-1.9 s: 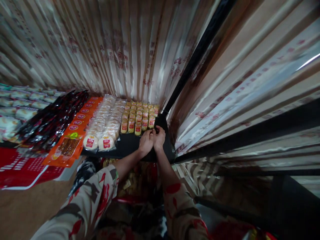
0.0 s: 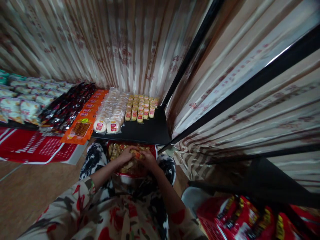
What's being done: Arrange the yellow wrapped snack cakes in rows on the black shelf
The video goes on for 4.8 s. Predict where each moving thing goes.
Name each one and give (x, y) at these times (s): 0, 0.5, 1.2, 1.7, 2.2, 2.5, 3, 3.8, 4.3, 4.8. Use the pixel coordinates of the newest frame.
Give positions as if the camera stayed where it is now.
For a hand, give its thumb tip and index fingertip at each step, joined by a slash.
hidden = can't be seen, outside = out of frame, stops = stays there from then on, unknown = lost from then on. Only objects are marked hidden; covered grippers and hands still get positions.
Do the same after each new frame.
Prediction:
yellow wrapped snack cake: (137, 155) (143, 144) (156, 120) (153, 115) stops
yellow wrapped snack cake: hidden hidden hidden hidden hidden hidden hidden (136, 153) (140, 147) (143, 137)
left hand: (134, 155)/(138, 149) (143, 141)/(141, 136) (152, 124)/(154, 120) (153, 121)/(155, 118) (148, 128)/(151, 126) (143, 142)/(146, 143) (124, 168)/(126, 167) (132, 152)/(132, 150) (135, 147)/(135, 141) (142, 137)/(142, 129)
right hand: (139, 159)/(139, 154) (143, 149)/(144, 143) (155, 122)/(157, 120) (155, 120)/(157, 116) (153, 123)/(156, 119) (148, 136)/(145, 134) (133, 164)/(132, 162) (142, 153)/(138, 148) (147, 145)/(146, 140) (143, 144)/(145, 137)

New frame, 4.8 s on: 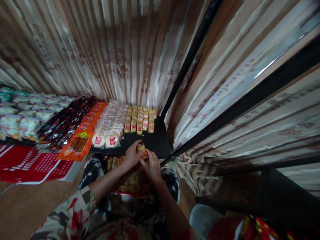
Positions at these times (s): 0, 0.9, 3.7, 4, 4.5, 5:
yellow wrapped snack cake: (142, 151) (147, 128) stops
yellow wrapped snack cake: hidden hidden (128, 165) (133, 163) (141, 154) (141, 140)
left hand: (141, 151)/(141, 142) (144, 135)/(145, 131) (124, 169)/(125, 164) (130, 170)/(129, 164) (139, 162)/(136, 158) (135, 149)/(137, 143)
right hand: (142, 159)/(144, 150) (146, 131)/(150, 129) unknown

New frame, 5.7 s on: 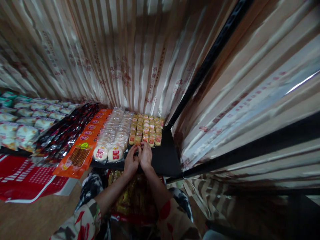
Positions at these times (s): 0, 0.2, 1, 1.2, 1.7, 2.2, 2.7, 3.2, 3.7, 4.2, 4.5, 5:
yellow wrapped snack cake: hidden hidden hidden hidden hidden hidden (132, 195) (134, 190) (133, 177) (133, 148) (131, 143) (131, 143)
left hand: (135, 157)/(138, 148) (135, 157)/(139, 148) (135, 161)/(140, 154) (134, 180)/(139, 178) (123, 203)/(127, 195) (121, 204)/(126, 202) (124, 196)/(127, 189) (130, 199)/(131, 191) (132, 186)/(130, 180) (128, 168)/(131, 159) (130, 163)/(131, 150) (130, 160)/(132, 149)
right hand: (140, 146)/(140, 144) (142, 148)/(141, 144) (144, 153)/(141, 145) (140, 172)/(135, 166) (134, 201)/(131, 196) (126, 212)/(125, 211) (138, 200)/(134, 190) (139, 192)/(139, 179) (134, 184)/(134, 176) (135, 151)/(136, 146) (132, 146)/(134, 144) (137, 151)/(134, 144)

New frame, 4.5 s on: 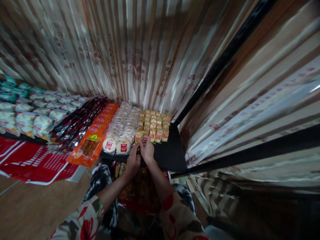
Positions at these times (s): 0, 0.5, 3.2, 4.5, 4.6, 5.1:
yellow wrapped snack cake: hidden hidden hidden (150, 161) (152, 157) (154, 140)
left hand: (137, 156)/(139, 144) (137, 154)/(140, 143) (125, 184)/(127, 182) (146, 168)/(146, 164) (147, 164)/(147, 159) (149, 156)/(155, 147)

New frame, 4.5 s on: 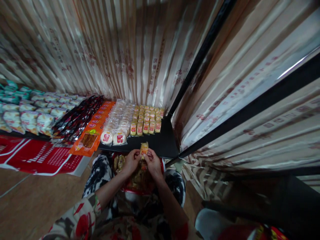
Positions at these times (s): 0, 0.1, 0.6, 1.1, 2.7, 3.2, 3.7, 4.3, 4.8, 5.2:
yellow wrapped snack cake: (144, 149) (146, 146) (148, 131) stops
yellow wrapped snack cake: hidden hidden hidden hidden hidden hidden (131, 159) (146, 157) (157, 137) (155, 131)
left hand: (140, 155)/(141, 152) (141, 152)/(141, 147) (143, 145)/(148, 137) (142, 144)/(148, 137) (120, 166)/(118, 159) (121, 163)/(121, 160) (130, 168)/(132, 162) (146, 162)/(143, 154) (153, 148)/(153, 138) (150, 145)/(153, 136)
right hand: (144, 154)/(145, 149) (146, 150)/(147, 145) (148, 134)/(150, 132) (148, 134)/(150, 132) (122, 163)/(119, 162) (121, 161)/(120, 162) (132, 164)/(132, 163) (149, 159)/(148, 153) (159, 139)/(159, 136) (157, 132)/(157, 130)

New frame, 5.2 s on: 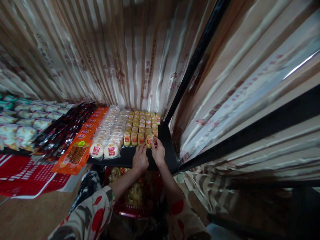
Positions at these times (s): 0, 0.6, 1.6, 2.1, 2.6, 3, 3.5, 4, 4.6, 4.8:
left hand: (145, 157)/(148, 145) (142, 155)/(145, 144) (142, 154)/(146, 145) (142, 155)/(146, 145) (143, 155)/(147, 146) (142, 155)/(147, 146) (141, 152)/(144, 141) (140, 152)/(144, 141) (136, 150)/(136, 140) (137, 148)/(136, 139)
right hand: (152, 142)/(153, 138) (149, 143)/(151, 138) (149, 141)/(150, 139) (153, 140)/(156, 136) (154, 137)/(158, 130) (152, 134)/(158, 129) (147, 136)/(156, 128) (148, 137)/(157, 129) (148, 138)/(154, 129) (148, 138)/(154, 129)

